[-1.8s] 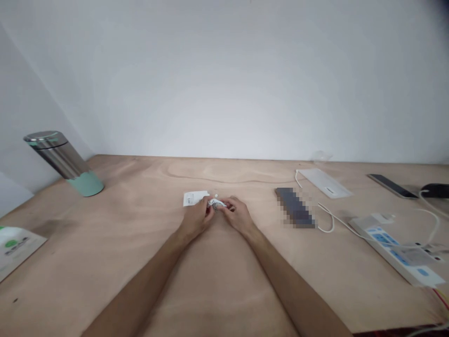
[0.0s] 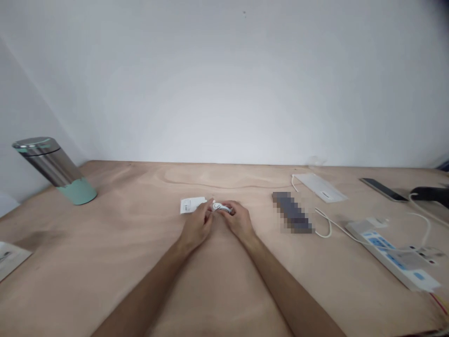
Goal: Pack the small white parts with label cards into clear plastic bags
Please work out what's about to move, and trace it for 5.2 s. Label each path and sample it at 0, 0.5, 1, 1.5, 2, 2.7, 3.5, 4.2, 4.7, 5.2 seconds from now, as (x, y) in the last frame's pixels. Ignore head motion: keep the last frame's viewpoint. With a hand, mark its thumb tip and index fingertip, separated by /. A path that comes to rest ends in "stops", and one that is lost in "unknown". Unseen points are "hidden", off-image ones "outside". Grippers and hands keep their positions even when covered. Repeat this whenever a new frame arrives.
left hand: (212, 213)/(214, 199) (200, 213)/(203, 195) (206, 215)/(210, 197) (211, 211)/(215, 203) (209, 210)/(211, 196) (212, 208)/(213, 199) (214, 208)/(209, 199) (218, 213)/(212, 220) (216, 215)/(215, 214) (212, 213)/(213, 201)
right hand: (220, 209)/(220, 205) (227, 208)/(223, 202) (228, 207)/(228, 199) (225, 205)/(228, 201) (223, 204)/(225, 203) (221, 210)/(220, 206) (220, 210)/(218, 209) (224, 204)/(222, 209) (218, 213)/(217, 208) (216, 216)/(217, 202)

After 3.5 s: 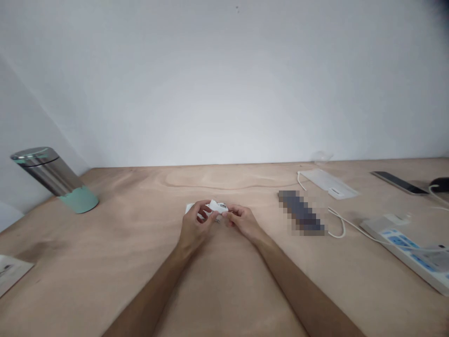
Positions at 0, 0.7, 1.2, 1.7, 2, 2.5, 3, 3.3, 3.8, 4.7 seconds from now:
clear plastic bag with white label card: (191, 207) (191, 207) (191, 207) (191, 207) (191, 207) (191, 207) (191, 207) (191, 207) (202, 213) (211, 218)
left hand: (216, 211)/(211, 202) (221, 216)/(215, 224) (220, 219)/(218, 217) (215, 216)/(215, 204) (217, 213)/(216, 206) (212, 210)/(212, 203) (216, 212)/(216, 210) (213, 210)/(217, 205) (208, 219)/(205, 196) (216, 225)/(215, 203)
right hand: (223, 213)/(221, 212) (227, 206)/(226, 212) (221, 216)/(220, 211) (219, 220)/(219, 204) (223, 209)/(221, 207) (226, 206)/(224, 205) (227, 204)/(224, 205) (228, 206)/(228, 205) (228, 205)/(229, 199) (226, 207)/(226, 209)

